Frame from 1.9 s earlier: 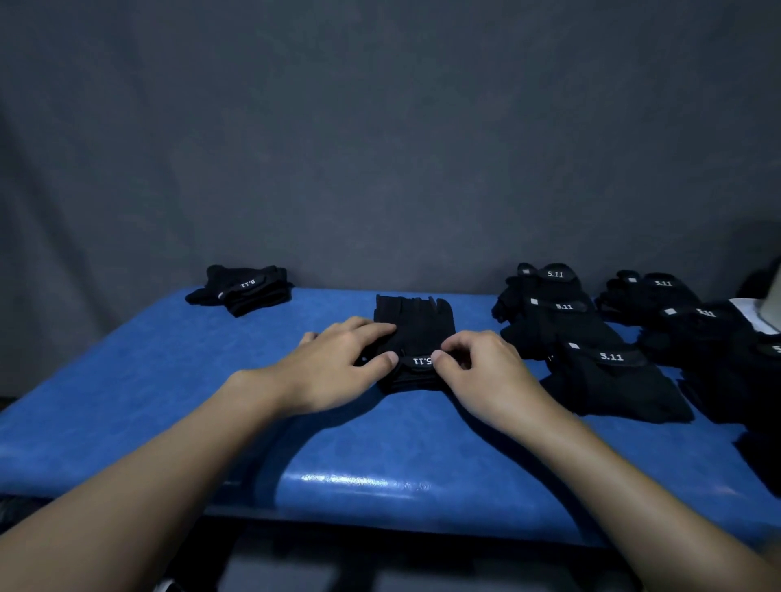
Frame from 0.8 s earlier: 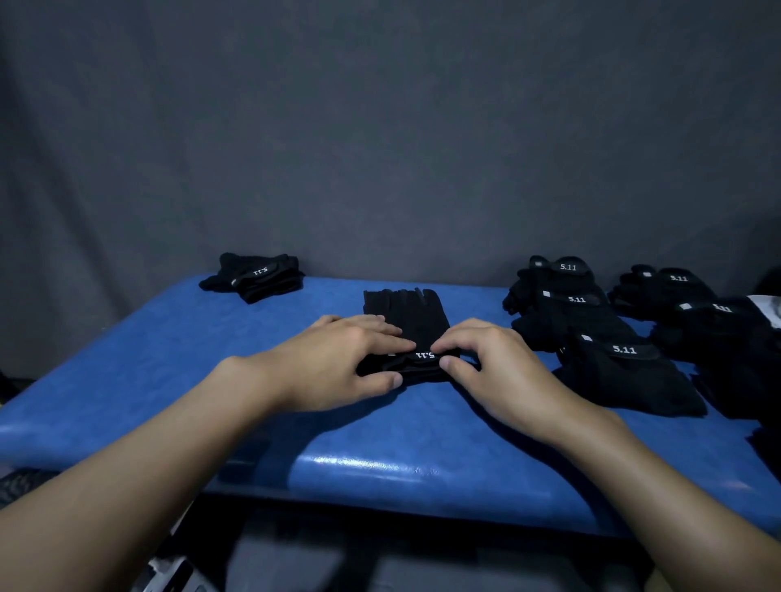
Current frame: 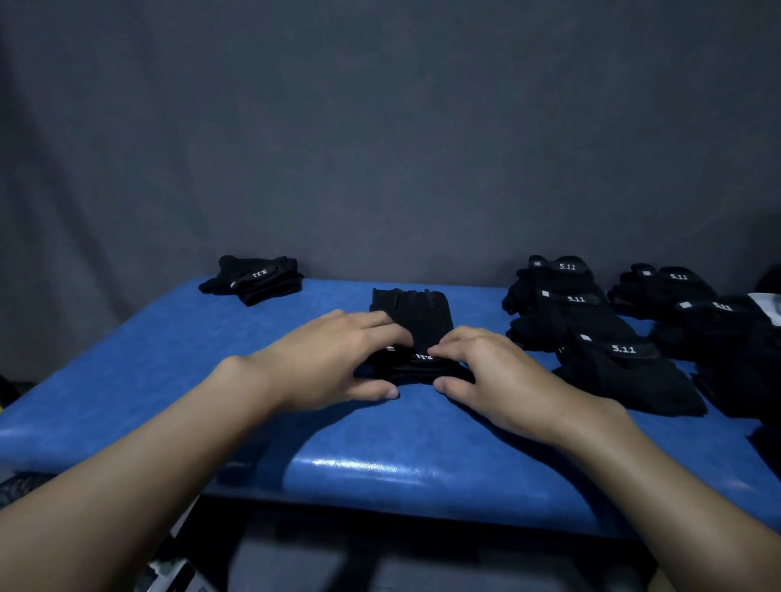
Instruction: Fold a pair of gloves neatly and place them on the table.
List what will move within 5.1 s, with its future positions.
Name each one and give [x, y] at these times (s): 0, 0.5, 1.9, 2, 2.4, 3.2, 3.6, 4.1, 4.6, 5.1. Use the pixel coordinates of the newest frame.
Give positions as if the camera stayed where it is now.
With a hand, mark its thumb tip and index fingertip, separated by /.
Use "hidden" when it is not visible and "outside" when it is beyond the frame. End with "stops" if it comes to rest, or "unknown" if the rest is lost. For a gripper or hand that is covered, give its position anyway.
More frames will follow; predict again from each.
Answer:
pair of black 5.11 gloves: [411, 336] [413, 331] [413, 331] [411, 330] [411, 334] [418, 397] [556, 452] [675, 452] [693, 447] [699, 450]
left hand: [399, 389]/[412, 344] [388, 333]/[391, 333] [399, 317]/[389, 297] [398, 317]/[387, 298] [399, 317]/[386, 314] [394, 412]/[400, 370] [508, 458]/[528, 407] [629, 466]/[621, 420] [652, 456]/[628, 413] [648, 454]/[635, 404]
right hand: [431, 377]/[418, 356] [431, 364]/[422, 349] [428, 318]/[448, 283] [426, 321]/[443, 280] [430, 322]/[446, 296] [435, 408]/[431, 354] [566, 468]/[558, 385] [687, 471]/[681, 407] [705, 464]/[693, 384] [703, 453]/[698, 382]

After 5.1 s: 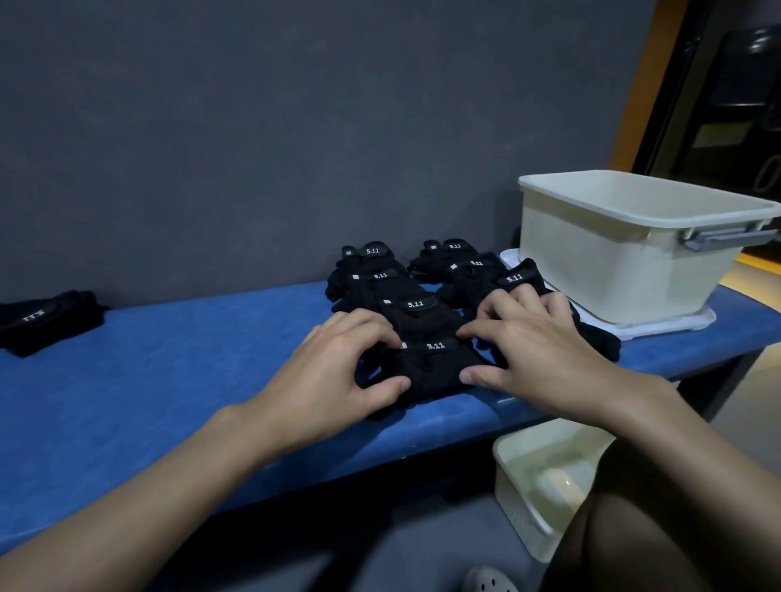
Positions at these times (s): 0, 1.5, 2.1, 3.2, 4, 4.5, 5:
pair of black 5.11 gloves: [432, 369] hidden hidden [390, 363] stops
black fingerless glove: [44, 315] [44, 315] [39, 319] [161, 317] [195, 348] [179, 351] [163, 372]
left hand: [407, 383]/[403, 349] [33, 353]/[25, 319] [20, 355]/[19, 317] [129, 276]/[172, 273] [194, 345]/[189, 327] [193, 358]/[192, 338] [182, 380]/[184, 350]
right hand: [448, 371]/[446, 321] [84, 338]/[98, 308] [54, 330]/[73, 322] [189, 317]/[153, 273] [217, 344]/[224, 324] [208, 358]/[214, 364] [198, 358]/[201, 341]

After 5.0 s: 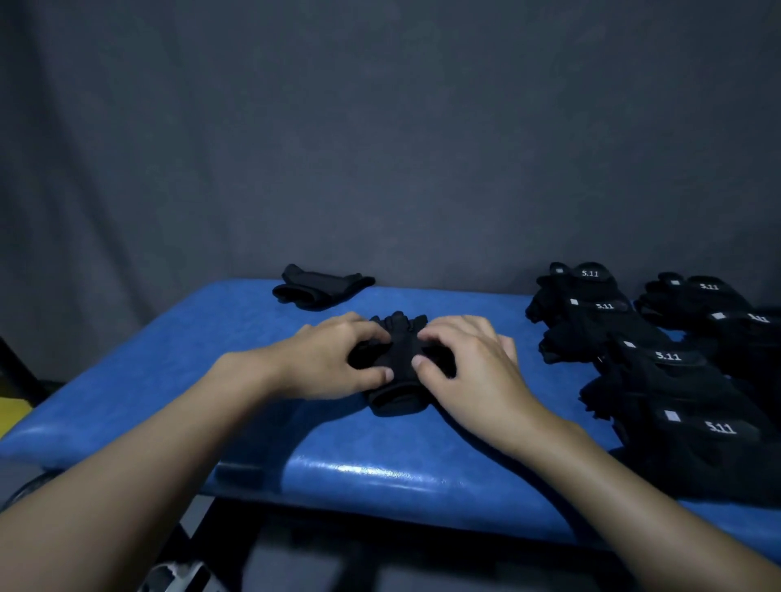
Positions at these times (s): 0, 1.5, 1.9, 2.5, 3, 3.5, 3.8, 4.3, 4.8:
black fingerless glove: [399, 364] [408, 395] stops
black fingerless glove: [320, 287] [365, 275] [382, 265] [409, 284] [396, 291] [408, 337] [405, 337] [407, 343] [412, 346]
left hand: [393, 369]/[392, 339] [325, 263]/[344, 252] [326, 245]/[347, 234] [396, 267]/[398, 266] [357, 249]/[373, 269] [363, 323]/[348, 303] [362, 327]/[361, 329] [385, 343]/[376, 332] [394, 385]/[403, 360]
right hand: [415, 353]/[415, 336] [397, 324]/[407, 289] [421, 257]/[427, 243] [400, 245]/[399, 246] [419, 289]/[419, 255] [424, 314]/[430, 295] [418, 317]/[425, 297] [430, 342]/[452, 318] [431, 369]/[433, 354]

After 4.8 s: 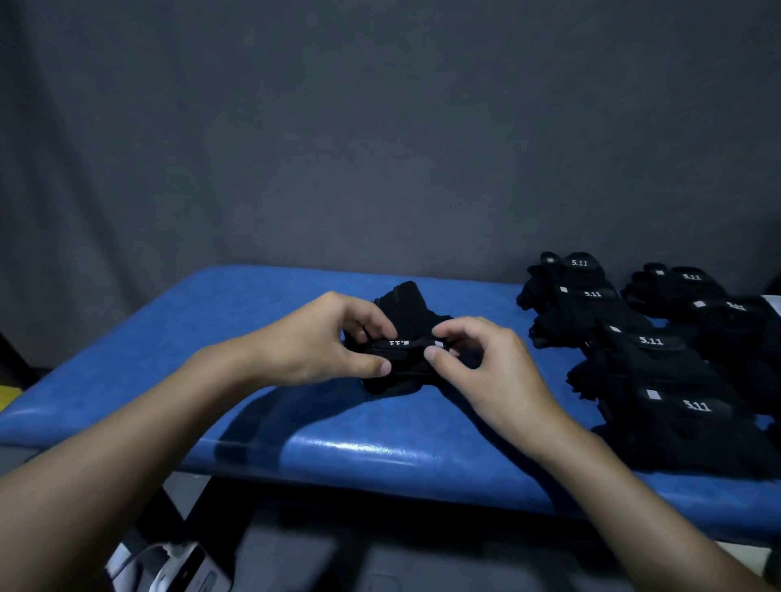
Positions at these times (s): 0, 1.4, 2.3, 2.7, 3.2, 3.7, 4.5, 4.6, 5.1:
black fingerless glove: [403, 380] [401, 382] [400, 372] [407, 362] [400, 336] [390, 329] [397, 327] [402, 326] [449, 306]
black fingerless glove: [408, 330] [396, 340] [397, 333] [403, 329] [401, 352] [390, 344] [397, 340] [403, 339] [448, 317]
left hand: [390, 367]/[398, 343] [393, 360]/[378, 316] [390, 399]/[399, 363] [382, 359]/[388, 356] [381, 335]/[386, 318] [371, 310]/[365, 312] [382, 336]/[376, 313] [387, 336]/[383, 308] [432, 318]/[430, 281]
right hand: [426, 352]/[427, 337] [403, 325]/[408, 306] [421, 374]/[397, 355] [415, 373]/[404, 342] [414, 334]/[411, 306] [406, 336]/[404, 287] [411, 348]/[412, 290] [416, 347]/[415, 292] [467, 317]/[471, 285]

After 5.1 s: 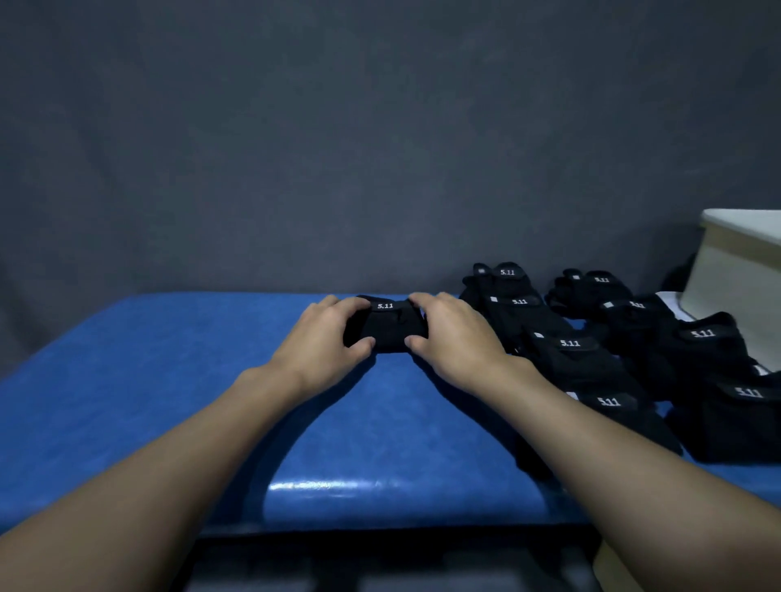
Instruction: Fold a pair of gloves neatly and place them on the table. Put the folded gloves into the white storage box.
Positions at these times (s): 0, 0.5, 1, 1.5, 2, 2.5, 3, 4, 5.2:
black fingerless glove: [388, 322] [394, 301] [392, 291] stops
black fingerless glove: [389, 333] [395, 312] [393, 302] [387, 301] stops
folded pair of black gloves: [732, 420] [732, 420] [732, 420] [732, 420] [732, 420] [732, 420] [732, 420] [677, 412] [702, 383]
left hand: [372, 337]/[368, 300] [383, 318]/[375, 286] [376, 313]/[372, 278] [324, 351]/[317, 329] [363, 383]/[353, 357] [615, 410]/[588, 348] [631, 423]/[630, 389] [734, 397]/[696, 377] outside/[767, 340]
right hand: [406, 333]/[408, 301] [410, 310]/[420, 285] [411, 302]/[418, 277] [372, 325]/[379, 303] [371, 376]/[387, 360] [641, 370]/[645, 341] [691, 415]/[692, 358] [736, 403]/[740, 367] outside/[771, 325]

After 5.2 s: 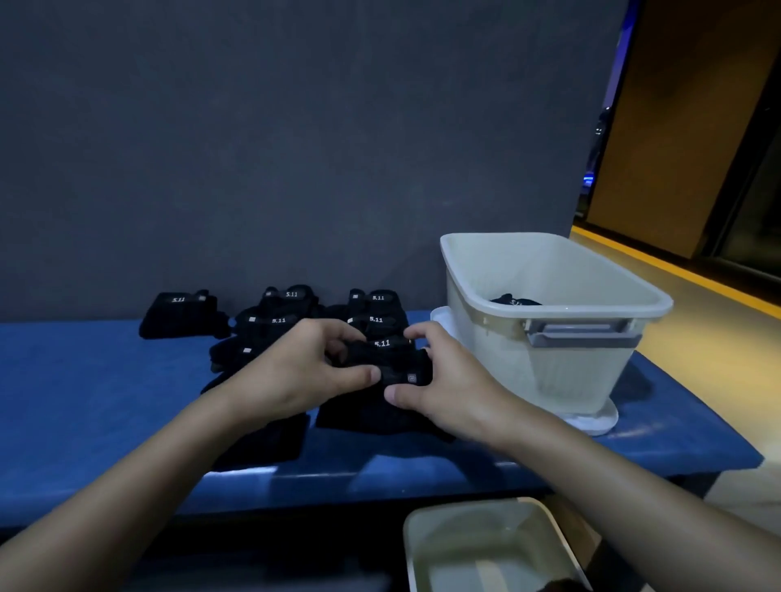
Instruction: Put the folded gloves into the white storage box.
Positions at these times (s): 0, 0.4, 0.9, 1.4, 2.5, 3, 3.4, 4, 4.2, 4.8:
folded pair of black gloves: [382, 386] [375, 304] [349, 284] [406, 235] [515, 266] [508, 306] [500, 318] [499, 303] [498, 306] [507, 308]
left hand: [379, 369]/[374, 346] [366, 291]/[369, 286] [333, 264]/[337, 265] [385, 208]/[384, 210] [489, 242]/[490, 235] [479, 240]/[481, 263] [480, 241]/[472, 265] [478, 243]/[484, 267] [477, 243]/[485, 268] [475, 243]/[493, 260]
right hand: [381, 390]/[398, 333] [372, 309]/[390, 253] [348, 282]/[362, 245] [400, 212]/[394, 220] [496, 261]/[503, 258] [500, 291]/[513, 292] [495, 308]/[491, 314] [490, 298]/[481, 281] [488, 300]/[481, 288] [501, 291]/[521, 288]

